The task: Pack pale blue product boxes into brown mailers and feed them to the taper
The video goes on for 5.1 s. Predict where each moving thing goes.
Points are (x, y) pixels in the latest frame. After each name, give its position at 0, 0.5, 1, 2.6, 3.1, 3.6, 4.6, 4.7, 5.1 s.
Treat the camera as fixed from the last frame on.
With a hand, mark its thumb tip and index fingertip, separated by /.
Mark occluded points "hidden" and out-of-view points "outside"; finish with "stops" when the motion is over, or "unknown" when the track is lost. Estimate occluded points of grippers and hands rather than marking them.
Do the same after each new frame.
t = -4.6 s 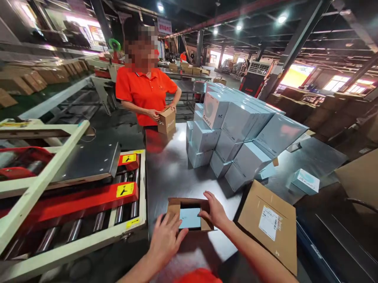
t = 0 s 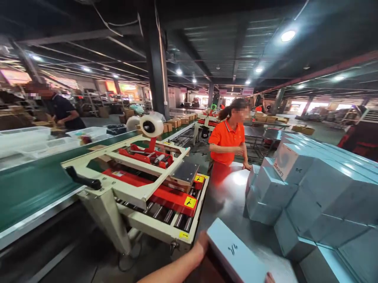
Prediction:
brown cardboard mailer: (227, 269) (239, 260) (231, 246) hidden hidden hidden hidden hidden hidden
pale blue product box: (236, 252) (236, 273) hidden hidden hidden hidden hidden hidden hidden
brown cardboard mailer: hidden hidden hidden hidden (246, 259) (249, 272) (221, 257) (224, 261) (222, 273)
left hand: (217, 229)/(219, 232) outside/(236, 265) (225, 237)/(223, 219) unknown

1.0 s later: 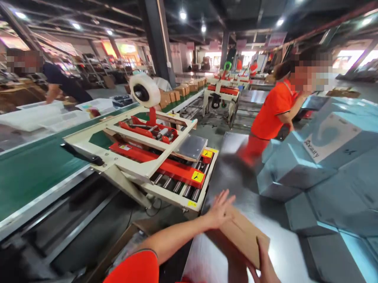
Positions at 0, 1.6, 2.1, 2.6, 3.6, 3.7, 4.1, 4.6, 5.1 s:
brown cardboard mailer: hidden hidden (257, 246) (259, 260) (228, 240) (232, 242) (228, 249) (230, 262) (236, 272)
pale blue product box: (353, 193) (353, 193) (353, 193) (353, 193) (353, 193) (353, 193) outside (240, 241) (246, 241)

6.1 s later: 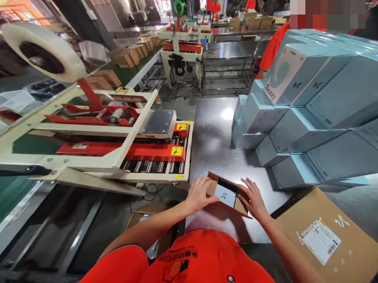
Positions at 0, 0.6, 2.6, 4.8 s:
brown cardboard mailer: (227, 196) (222, 164) hidden hidden
brown cardboard mailer: (322, 236) (322, 236) (310, 233) hidden
left hand: (218, 199)/(215, 185) (210, 164)/(201, 155) (282, 205)/(280, 206) unknown
right hand: (238, 195)/(236, 185) (229, 179)/(228, 167) (310, 253)/(321, 256) outside

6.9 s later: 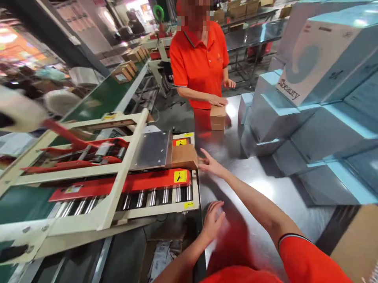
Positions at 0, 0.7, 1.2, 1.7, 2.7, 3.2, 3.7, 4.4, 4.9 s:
brown cardboard mailer: (359, 244) (371, 268) (269, 214) (242, 208) (219, 214) (224, 226) (229, 220) (244, 218) (220, 158)
pale blue product box: (328, 130) (328, 130) (328, 130) (328, 130) (328, 130) (322, 141) (242, 212) hidden hidden
left hand: (220, 213)/(222, 204) (336, 277)/(336, 277) (284, 276)/(283, 268) (242, 248)/(241, 226) (206, 209)/(212, 200) (206, 220)/(207, 210) (219, 207)/(221, 201) (247, 224)/(245, 201) (209, 215)/(205, 200)
right hand: (196, 167)/(197, 150) outside outside (280, 243)/(301, 215) (246, 266)/(249, 267) (346, 147)/(355, 136) outside/(297, 244) (310, 268)/(287, 238) (224, 171)/(226, 153)

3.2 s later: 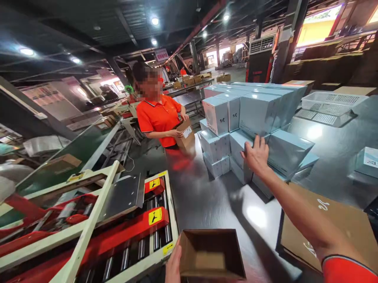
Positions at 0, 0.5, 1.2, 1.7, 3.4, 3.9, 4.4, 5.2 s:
brown cardboard mailer: (211, 254) (215, 259) (223, 248) (180, 186) hidden hidden hidden hidden
pale blue product box: (243, 148) (214, 224) hidden hidden hidden hidden hidden hidden
brown cardboard mailer: (322, 233) (322, 233) (322, 233) (322, 233) (245, 240) (224, 269) (205, 246) (221, 264)
pale blue product box: (288, 151) (288, 151) (288, 151) (288, 151) (288, 151) (288, 151) (288, 151) (223, 231)
left hand: (180, 243)/(183, 235) (190, 225)/(194, 221) (217, 232)/(212, 210) (183, 238)/(179, 224) unknown
right hand: (243, 148)/(245, 142) (244, 263)/(242, 224) (252, 238)/(241, 225) (192, 191)/(191, 176) (237, 262)/(244, 214) (245, 227)/(243, 235) (226, 238)/(226, 233) (242, 253)/(245, 215)

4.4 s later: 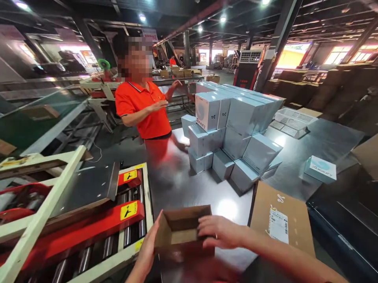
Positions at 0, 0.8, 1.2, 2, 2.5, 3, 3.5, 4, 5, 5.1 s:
brown cardboard mailer: (185, 234) (198, 250) (202, 245) (199, 243) (206, 228) (171, 180) (122, 185) hidden hidden hidden
pale blue product box: (262, 153) (202, 220) (203, 220) (214, 225) (207, 230) hidden hidden hidden hidden hidden
brown cardboard mailer: (282, 224) (282, 224) (282, 224) (282, 224) (282, 224) (282, 224) (282, 224) (272, 230) (183, 264) (183, 262)
left hand: (159, 217)/(163, 211) (172, 223)/(176, 215) (174, 221)/(172, 218) (173, 220)/(174, 218) (199, 233)/(191, 213) (160, 214)/(154, 202) (201, 220)/(203, 211) (244, 220)/(242, 216) (158, 275)/(162, 274) outside
right hand: (207, 225)/(206, 221) (220, 237)/(224, 205) (231, 227)/(223, 202) (235, 240)/(220, 218) (224, 226)/(217, 215) (183, 190)/(182, 174) (197, 189)/(197, 178) (281, 244)/(285, 235) (212, 257)/(206, 212) (205, 249)/(203, 208)

